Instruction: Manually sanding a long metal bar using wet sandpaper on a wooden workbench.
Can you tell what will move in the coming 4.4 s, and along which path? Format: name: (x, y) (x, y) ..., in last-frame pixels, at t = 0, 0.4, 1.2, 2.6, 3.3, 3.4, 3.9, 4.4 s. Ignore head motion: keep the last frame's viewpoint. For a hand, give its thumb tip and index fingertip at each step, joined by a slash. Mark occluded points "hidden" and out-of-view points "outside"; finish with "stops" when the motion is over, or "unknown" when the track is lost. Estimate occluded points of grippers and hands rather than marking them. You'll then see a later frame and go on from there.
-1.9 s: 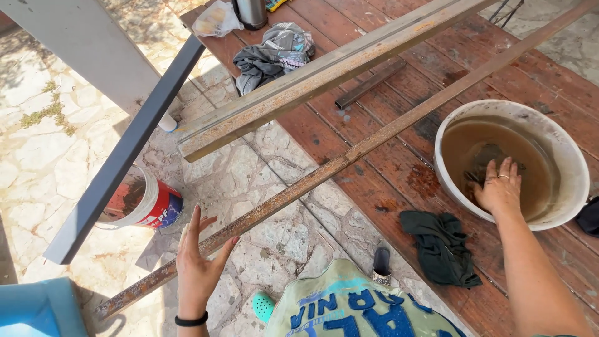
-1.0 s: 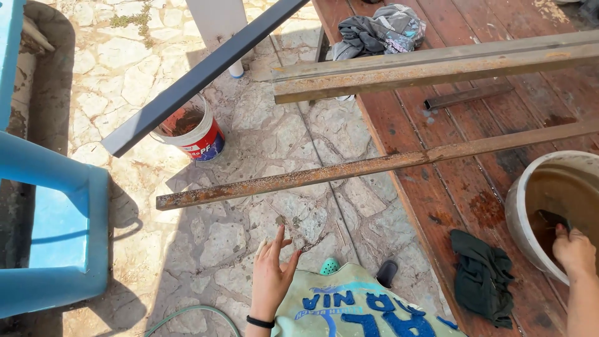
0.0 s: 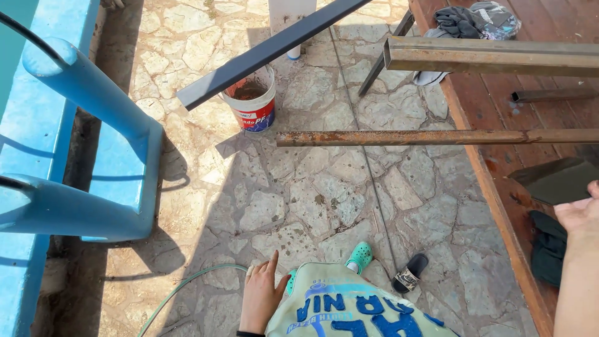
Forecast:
dark sandpaper sheet: (556, 181) (427, 115) (403, 133) (291, 138) (294, 140) (311, 129) (293, 138) (304, 135)
left hand: (289, 274)/(274, 250) (278, 275)/(263, 253) (291, 155)/(283, 136) (271, 158)/(276, 143) (245, 131)/(279, 144) (243, 131)/(279, 145) (245, 132)/(277, 143) (290, 154)/(288, 139)
right hand: (580, 173)/(571, 162) (417, 138)/(423, 118) (366, 151)/(396, 124) (250, 167)/(284, 125) (258, 173)/(286, 129) (268, 166)/(298, 124) (254, 168)/(284, 123) (265, 174)/(292, 128)

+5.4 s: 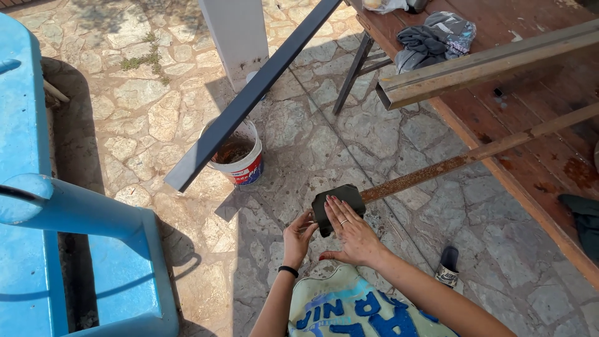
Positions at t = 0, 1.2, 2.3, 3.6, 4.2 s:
dark sandpaper sheet: (338, 208) (346, 204) (374, 188) (348, 199) (349, 197)
right hand: (314, 261)/(322, 205) (315, 242)/(332, 191) (335, 188)/(364, 168) (313, 247)/(318, 203) (311, 251)/(320, 202)

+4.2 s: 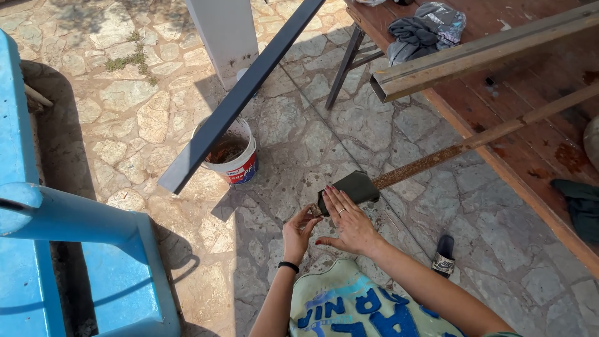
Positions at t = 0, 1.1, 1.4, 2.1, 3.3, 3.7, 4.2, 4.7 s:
dark sandpaper sheet: (348, 192) (341, 204) (338, 201) (337, 201) (359, 190) (354, 198) (379, 186) (366, 190)
right hand: (312, 247)/(319, 198) (309, 253)/(316, 199) (309, 253)/(315, 199) (307, 263)/(309, 206) (319, 233)/(333, 184) (320, 244)/(334, 192) (341, 232)/(358, 185) (325, 227)/(343, 180)

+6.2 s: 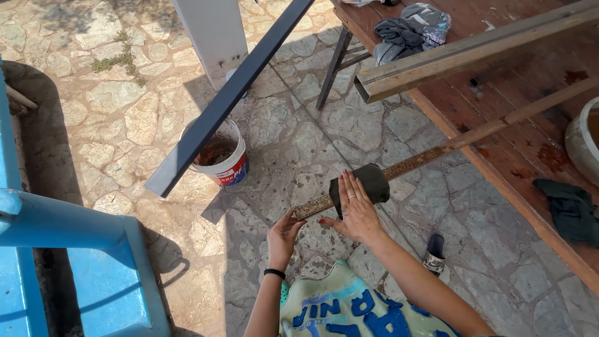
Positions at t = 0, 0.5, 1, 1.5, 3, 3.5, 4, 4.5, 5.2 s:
dark sandpaper sheet: (359, 189) (344, 202) (369, 184) (335, 198) (362, 181) (333, 191) (337, 198) (359, 189) (340, 196)
right hand: (317, 228)/(339, 182) (311, 241)/(329, 191) (328, 224)/(349, 182) (292, 241)/(313, 192) (308, 210)/(340, 168) (292, 224)/(316, 178) (303, 238)/(320, 186) (325, 230)/(345, 182) (309, 243)/(318, 189)

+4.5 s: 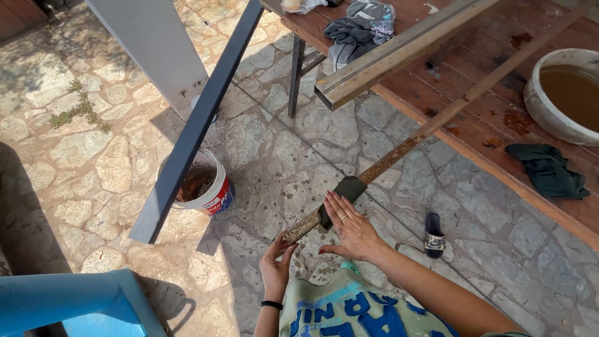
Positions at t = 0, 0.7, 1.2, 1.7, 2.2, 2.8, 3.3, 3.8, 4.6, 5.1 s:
dark sandpaper sheet: (343, 198) (325, 209) (318, 218) (332, 202) (311, 224) (304, 223) (303, 239) (335, 209) (323, 223) (306, 222)
right hand: (318, 247)/(327, 195) (305, 264)/(302, 207) (304, 281)/(291, 222) (299, 251)/(304, 200) (295, 223)/(316, 195) (279, 252)/(284, 206) (286, 276)/(282, 223) (323, 238)/(327, 193) (305, 262)/(301, 210) (277, 260)/(279, 216)

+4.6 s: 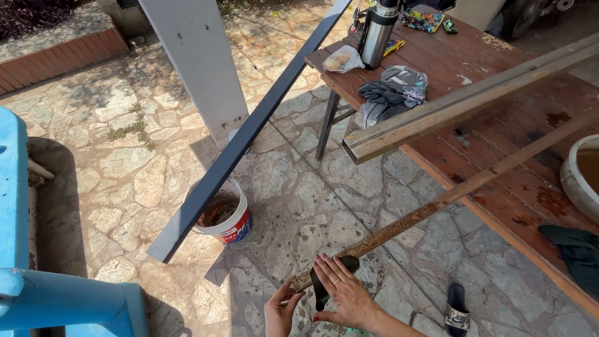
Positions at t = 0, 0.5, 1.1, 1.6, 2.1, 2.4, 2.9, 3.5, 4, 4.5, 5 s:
dark sandpaper sheet: (332, 277) (316, 273) (311, 278) (326, 274) (321, 278) (320, 271) (333, 271) (332, 270) (367, 250) (371, 243) (341, 259)
right hand: (309, 316)/(312, 261) (281, 308)/(290, 262) (284, 319)/(292, 264) (288, 305)/(304, 259) (283, 314)/(295, 262) (288, 312)/(300, 260) (308, 309)/(315, 259) (311, 309)/(315, 256) (340, 285)/(345, 238) (335, 271)/(347, 228) (307, 289)/(322, 243)

